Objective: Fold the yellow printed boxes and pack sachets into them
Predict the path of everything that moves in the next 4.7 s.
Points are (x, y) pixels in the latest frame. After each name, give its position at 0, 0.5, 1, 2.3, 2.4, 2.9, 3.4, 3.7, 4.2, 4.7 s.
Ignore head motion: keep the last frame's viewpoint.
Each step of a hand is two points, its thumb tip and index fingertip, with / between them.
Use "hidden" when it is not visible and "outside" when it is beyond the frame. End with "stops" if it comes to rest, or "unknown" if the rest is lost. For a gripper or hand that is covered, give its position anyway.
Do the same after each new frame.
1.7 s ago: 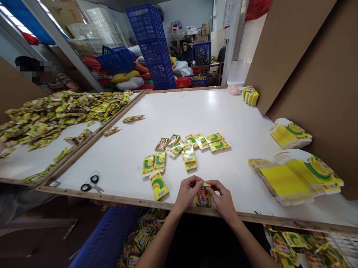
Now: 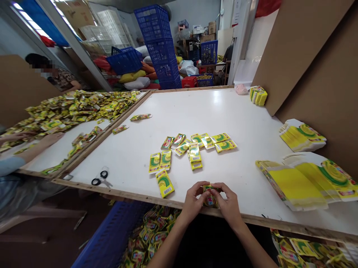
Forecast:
small yellow printed box: (165, 184) (165, 184) (205, 184) (209, 195) (210, 195) (162, 205) hidden hidden hidden hidden
small yellow printed box: (154, 162) (154, 162) (154, 162) (154, 162) (154, 162) (154, 162) (154, 162) (151, 166) (198, 194) (197, 193)
left hand: (211, 191)/(212, 185) (153, 194)/(143, 186) (202, 185)/(198, 178) (208, 182)/(208, 181) (208, 185)/(209, 182) (156, 194)/(157, 191) (158, 177)/(156, 167) (147, 164)/(150, 161) (195, 177)/(191, 171) (197, 187)/(195, 186)
right hand: (213, 189)/(210, 188) (191, 190)/(187, 190) (210, 183)/(211, 176) (213, 181)/(212, 183) (214, 184)/(211, 184) (219, 219)/(208, 212) (248, 254)/(247, 258) (225, 198)/(217, 194) (210, 188)/(209, 183) (203, 186)/(199, 187)

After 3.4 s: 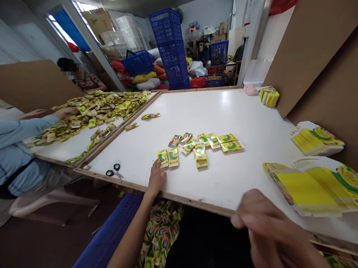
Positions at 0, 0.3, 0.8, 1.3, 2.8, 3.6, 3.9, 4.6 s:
small yellow printed box: (163, 158) (160, 161) (203, 190) (202, 189) hidden hidden hidden hidden
small yellow printed box: (173, 156) (173, 156) (173, 156) (173, 156) (173, 156) (201, 189) (202, 186) (202, 190)
left hand: (165, 172)/(164, 162) (156, 159)/(159, 157) (200, 173)/(197, 168) (201, 183)/(200, 183) (160, 179)/(160, 173) (200, 171)/(201, 167) (200, 181)/(195, 174) (201, 181)/(201, 178)
right hand: (246, 239)/(243, 238) (228, 193)/(221, 188) (215, 185)/(214, 180) (208, 183)/(204, 184) (210, 180)/(207, 180) (207, 186)/(208, 179) (209, 183)/(209, 175) (206, 182)/(203, 181)

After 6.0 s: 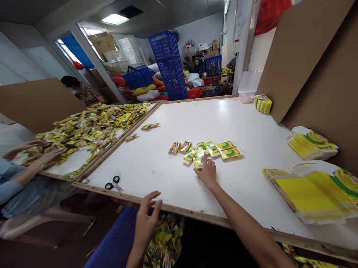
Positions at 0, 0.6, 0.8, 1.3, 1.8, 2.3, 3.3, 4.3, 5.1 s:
small yellow printed box: (200, 170) (208, 198) (209, 200) (209, 201) (209, 200) (208, 201) (209, 201) hidden hidden
small yellow printed box: (199, 159) (199, 159) (199, 159) (199, 159) (199, 159) (199, 159) (199, 159) (197, 164) (204, 199)
left hand: (159, 201)/(159, 195) (208, 194)/(203, 182) (209, 195)/(208, 190) (208, 190)/(208, 188) (209, 184)/(208, 186) (208, 191)/(206, 184) (206, 190)/(206, 187) (138, 200)/(111, 189) (210, 194)/(211, 189)
right hand: (195, 166)/(202, 158) (214, 191)/(213, 184) (211, 191)/(207, 190) (211, 190)/(208, 190) (212, 185)/(211, 187) (211, 190)/(210, 188) (209, 191)/(206, 191) (194, 175)/(198, 165) (212, 191)/(211, 191)

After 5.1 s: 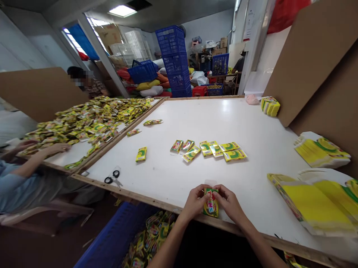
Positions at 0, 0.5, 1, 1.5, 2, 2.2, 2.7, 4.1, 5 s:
small yellow printed box: (142, 154) (142, 154) (142, 154) (142, 154) (142, 154) (147, 151) (209, 184) (213, 200) (182, 201)
left hand: (212, 194)/(213, 190) (213, 192)/(214, 188) (214, 186)/(213, 186) (206, 189)/(206, 188) (150, 156)/(147, 154) (150, 150)/(149, 149) (202, 185)/(205, 185) (211, 188)/(210, 187) (178, 192)/(178, 189)
right hand: (214, 192)/(212, 192) (217, 191)/(213, 188) (216, 186)/(215, 188) (218, 192)/(215, 190) (218, 190)/(215, 191) (220, 189)/(217, 190) (214, 183)/(219, 175) (214, 189)/(213, 188) (225, 165)/(226, 162)

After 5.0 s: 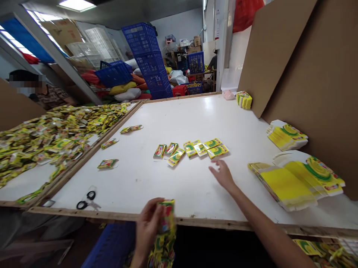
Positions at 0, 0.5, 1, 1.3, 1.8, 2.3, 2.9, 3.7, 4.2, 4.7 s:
small yellow printed box: (218, 151) (203, 170) (202, 201) (204, 205) (205, 206) (205, 207) hidden hidden hidden hidden
small yellow printed box: (200, 148) (200, 148) (200, 148) (200, 148) (200, 148) (200, 148) (200, 148) (208, 204) (211, 206) (211, 207)
left hand: (162, 206)/(163, 202) (180, 205)/(176, 192) (198, 203)/(195, 188) (201, 198)/(200, 192) (201, 194)/(202, 192) (205, 197)/(205, 194) (128, 233)/(127, 224) (203, 202)/(202, 191) (210, 198)/(208, 190) (209, 192)/(209, 193)
right hand: (209, 166)/(210, 162) (205, 167)/(204, 168) (208, 195)/(206, 190) (207, 192)/(203, 192) (205, 193)/(202, 193) (207, 196)/(203, 195) (197, 165)/(194, 161) (210, 198)/(208, 192) (213, 194)/(209, 192) (211, 191)/(211, 194)

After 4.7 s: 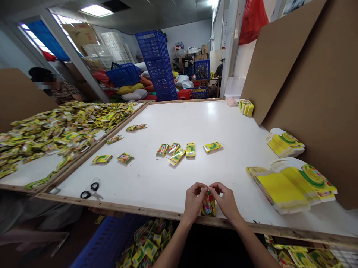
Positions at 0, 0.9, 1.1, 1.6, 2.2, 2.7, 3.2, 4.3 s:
small yellow printed box: (208, 203) (157, 219) hidden hidden hidden hidden hidden hidden
small yellow printed box: (125, 159) (125, 159) (125, 159) (141, 154) (177, 169) (194, 195) (197, 201) (198, 201)
left hand: (208, 188)/(207, 189) (161, 201)/(164, 200) (138, 180)/(138, 176) (147, 166)/(144, 161) (170, 177)/(173, 169) (188, 184)/(189, 177) (197, 193)/(196, 190) (200, 192)/(200, 190)
right hand: (209, 188)/(209, 190) (215, 193)/(212, 192) (211, 196)/(209, 196) (210, 191)/(208, 192) (209, 189)/(206, 188) (201, 193)/(203, 185) (201, 191)/(199, 194) (203, 191)/(200, 192)

